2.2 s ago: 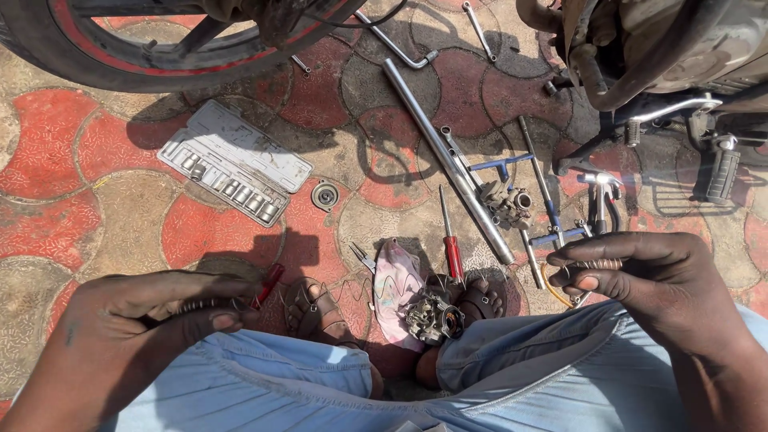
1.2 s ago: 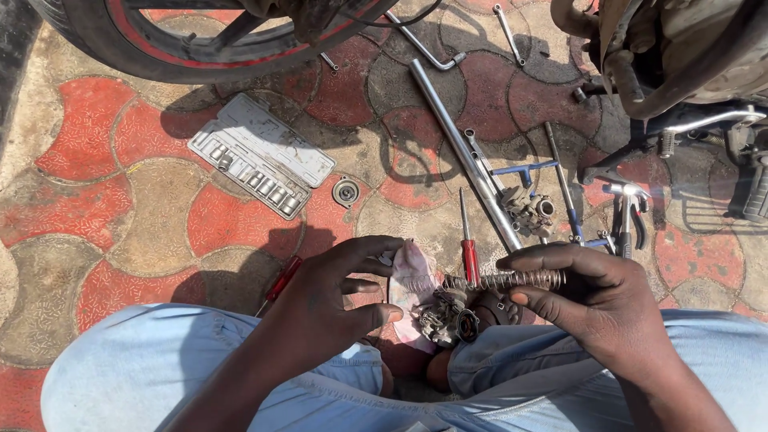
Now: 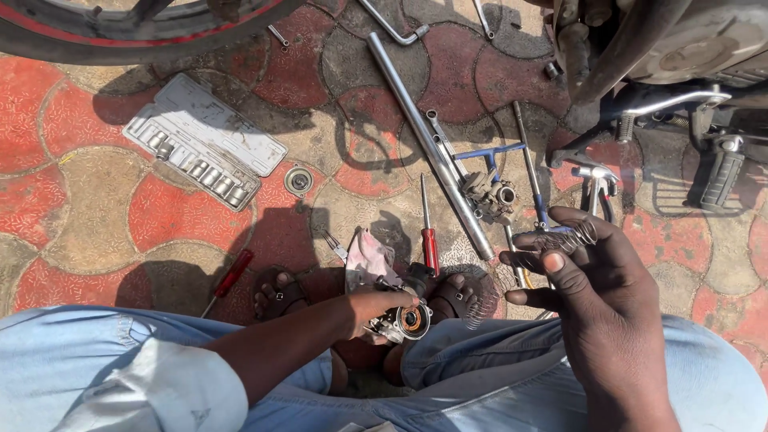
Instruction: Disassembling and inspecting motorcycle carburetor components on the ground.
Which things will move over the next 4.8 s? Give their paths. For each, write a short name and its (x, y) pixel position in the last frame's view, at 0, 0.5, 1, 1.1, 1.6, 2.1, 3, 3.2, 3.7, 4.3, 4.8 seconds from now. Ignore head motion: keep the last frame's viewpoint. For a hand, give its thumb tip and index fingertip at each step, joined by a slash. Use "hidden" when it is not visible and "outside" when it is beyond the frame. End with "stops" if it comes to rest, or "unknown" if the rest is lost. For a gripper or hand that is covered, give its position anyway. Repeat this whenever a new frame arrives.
long metal coil spring: (524, 259) (460, 301) (356, 332) (348, 354) (368, 339) (284, 309) (259, 325) (262, 324) (297, 279) (370, 343) (317, 282)
carburetor body with round open chamber: (401, 316) (334, 300) (307, 329) (313, 325) (298, 318) (254, 300) (265, 296) (264, 296) (266, 298) (315, 311) (277, 295)
round metal carburetor cap: (299, 181) (299, 181) (299, 181) (299, 181) (299, 181) (299, 181) (299, 181) (299, 181) (299, 181) (319, 198) (346, 219)
left hand: (414, 298)/(408, 313) (309, 310)/(336, 291) (265, 346)/(312, 307) (273, 339)/(313, 304) (260, 333)/(294, 299) (217, 317)/(249, 293) (245, 318)/(261, 291) (234, 318)/(261, 289) (225, 319)/(260, 290) (279, 323)/(287, 296) (238, 312)/(259, 281)
right hand: (555, 252)/(557, 217) (494, 295)/(484, 247) (374, 332)/(387, 283) (361, 359)/(374, 312) (346, 363)/(354, 311) (272, 343)/(270, 299) (256, 353)/(236, 318) (248, 364)/(245, 288) (306, 371)/(311, 228) (307, 218)/(328, 181) (327, 232)/(343, 195)

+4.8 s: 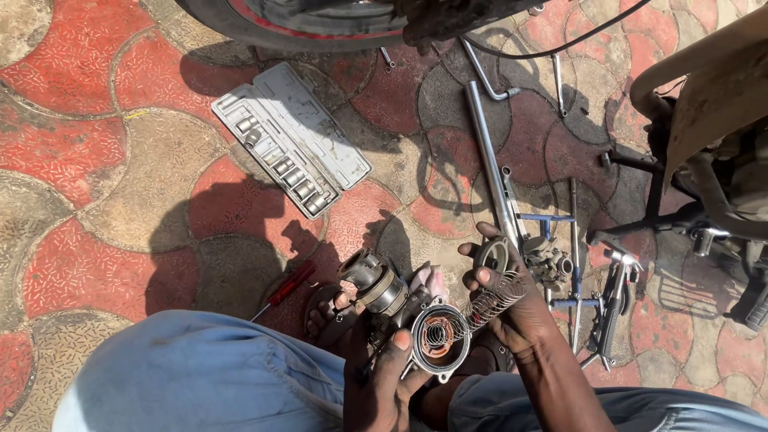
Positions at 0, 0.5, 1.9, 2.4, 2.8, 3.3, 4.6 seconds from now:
long metal coil spring: (478, 316) (499, 330) (498, 336) (499, 335) (489, 348) (498, 331) (488, 330)
carburetor body with round open chamber: (408, 314) (415, 315) (410, 321) (417, 322) stops
round metal carburetor cap: (492, 258) (561, 302) (569, 343) (552, 338) (526, 352) (535, 343) (511, 349)
left hand: (402, 328)/(381, 294) (407, 327)/(408, 303) (413, 334)/(409, 306) (430, 337)/(407, 304) (449, 341)/(408, 306) (445, 333)/(411, 303) (452, 336)/(403, 302)
right hand: (480, 267)/(481, 232) (605, 313)/(558, 281) (596, 367)/(552, 288) (557, 363)/(563, 293) (530, 375)/(555, 308) (546, 359)/(558, 300) (512, 359)/(534, 298)

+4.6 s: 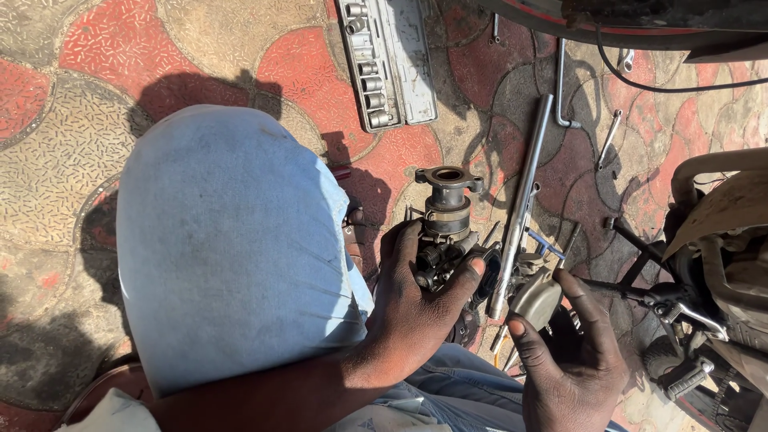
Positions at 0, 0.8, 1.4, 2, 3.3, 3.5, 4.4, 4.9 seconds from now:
long metal coil spring: (508, 283) (495, 271) (493, 275) hidden hidden hidden (496, 303) (495, 298)
round metal carburetor cap: (536, 301) (517, 288) (513, 280) (500, 286) (491, 283) (500, 281) (530, 304) (524, 304)
left hand: (479, 270)/(436, 225) (478, 268)/(440, 235) (474, 275)/(439, 239) (469, 278)/(431, 238) (469, 272)/(427, 235) (468, 274)/(427, 233) (471, 276)/(431, 244) (474, 275)/(436, 246)
right hand: (512, 319)/(558, 277) (503, 315)/(534, 268) (507, 303)/(532, 263) (493, 312)/(514, 271) (478, 306)/(504, 270) (491, 302)/(514, 268) (524, 326)/(549, 282) (516, 322)/(544, 282)

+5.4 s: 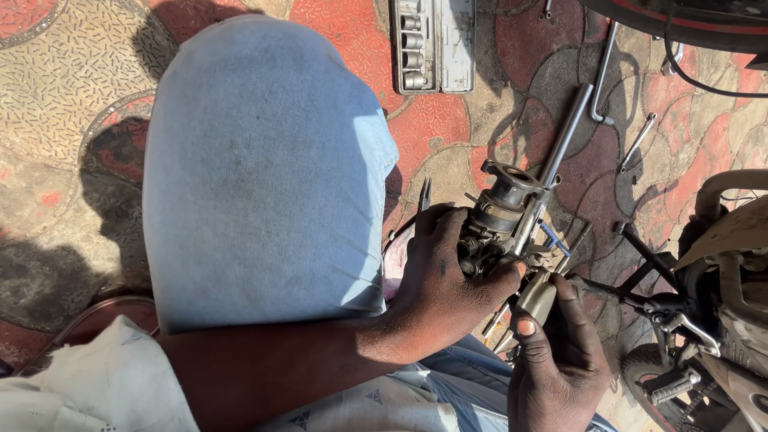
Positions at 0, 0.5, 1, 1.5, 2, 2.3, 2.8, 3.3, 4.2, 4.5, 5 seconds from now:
long metal coil spring: hidden hidden hidden hidden hidden hidden hidden (531, 312) outside outside (741, 393)
carburetor body with round open chamber: (490, 238) (490, 237) (500, 240) (505, 242) (500, 240) (499, 240) (500, 240) (495, 241) (590, 413) (666, 417) (677, 361)
round metal carburetor cap: (536, 299) (535, 285) (540, 284) (537, 290) (535, 289) (539, 295) (544, 299) (573, 323) outside outside outside
left hand: (514, 275)/(480, 230) (515, 276)/(477, 221) (512, 275)/(480, 215) (513, 275)/(486, 222) (516, 274)/(482, 225) (514, 275)/(481, 228) (511, 271)/(478, 213) (499, 266)/(480, 225) (621, 393)/(576, 361) (722, 411)/(634, 353) (631, 323)/(631, 306)
right hand: (526, 318)/(558, 284) (529, 301)/(553, 274) (540, 300)/(552, 276) (535, 308)/(547, 282) (530, 307)/(543, 280) (540, 311)/(545, 287) (546, 308)/(555, 285) (574, 336)/(590, 308) outside outside outside

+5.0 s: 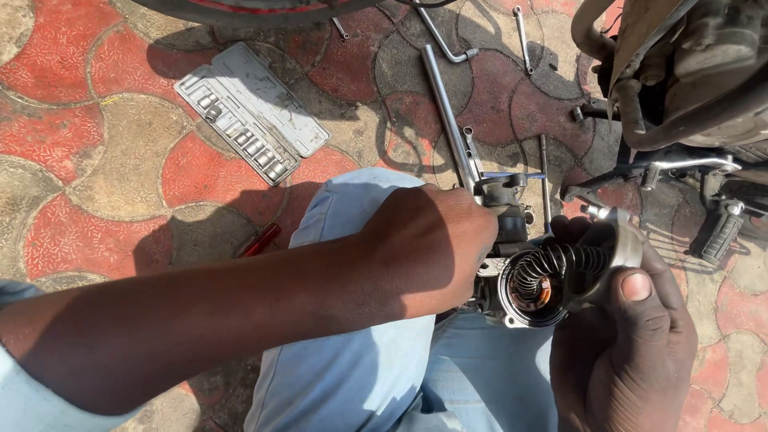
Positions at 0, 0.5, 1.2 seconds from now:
long metal coil spring: (554, 259) (535, 255) (533, 265)
carburetor body with round open chamber: (512, 264) (484, 281) (467, 279)
round metal carburetor cap: (612, 258) (584, 261) (559, 258)
left hand: (457, 266)/(454, 250) (447, 250)/(470, 223) (510, 275)/(523, 254)
right hand: (638, 261)/(606, 226) (601, 275)/(587, 228) (554, 286)/(578, 230)

